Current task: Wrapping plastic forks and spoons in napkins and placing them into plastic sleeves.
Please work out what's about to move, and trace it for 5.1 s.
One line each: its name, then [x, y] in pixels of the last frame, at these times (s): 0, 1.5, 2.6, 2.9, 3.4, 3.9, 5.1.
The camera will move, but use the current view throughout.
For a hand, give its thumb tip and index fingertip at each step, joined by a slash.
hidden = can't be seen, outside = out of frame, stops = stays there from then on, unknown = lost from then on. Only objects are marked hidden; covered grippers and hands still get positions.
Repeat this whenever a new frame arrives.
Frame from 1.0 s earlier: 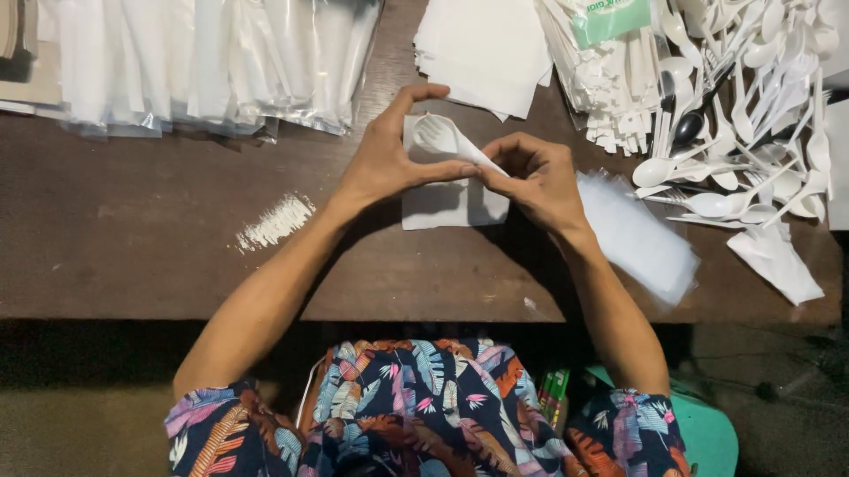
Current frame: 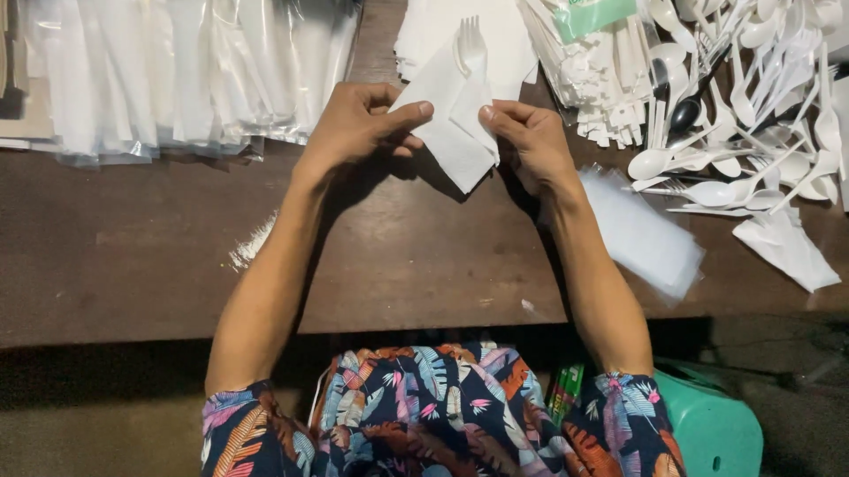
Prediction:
white plastic fork and spoon: [471, 77] [438, 96] [478, 119] [481, 125] [469, 154] hidden [461, 142]
white paper napkin: [452, 117] [462, 119] [470, 125] [472, 134] [461, 157] [472, 148] [454, 146]
left hand: [434, 109]/[419, 120] [455, 100]/[444, 91] [481, 146]/[463, 116] [471, 149]/[469, 113] [452, 164]/[459, 147] [457, 153]/[461, 146] [611, 162]/[613, 163]
right hand: [482, 112]/[477, 109] [477, 133]/[486, 104] [468, 131]/[484, 99] [467, 134]/[483, 106] [484, 138]/[497, 125] [489, 138]/[496, 126] [659, 228]/[673, 220]

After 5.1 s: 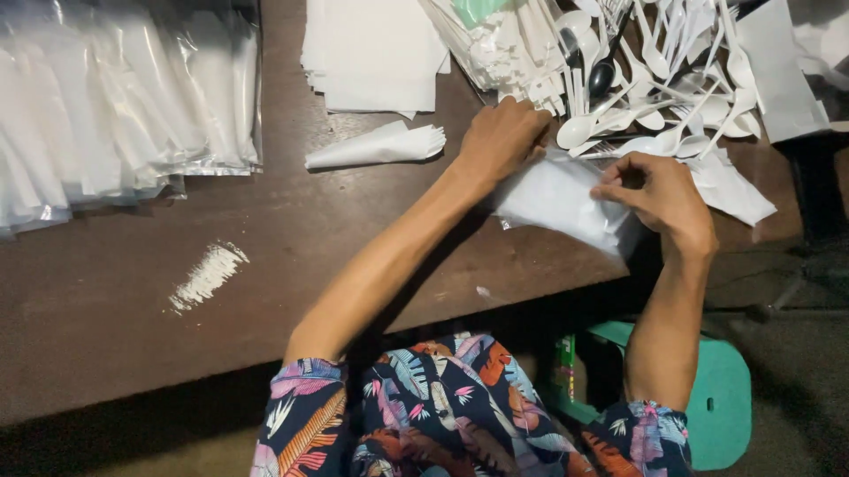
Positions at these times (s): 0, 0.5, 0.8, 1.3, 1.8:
clear plastic sleeve: [570, 192] [497, 155] [401, 172] [363, 127] [358, 126]
left hand: [536, 139]/[537, 139] [443, 150]/[428, 146] [409, 165]/[395, 94] [334, 121]/[331, 113] [355, 106]/[331, 90]
right hand: [593, 195]/[605, 185] [569, 129]/[573, 109] [414, 123]/[422, 116] [412, 104]/[412, 96] [416, 101]/[426, 111]

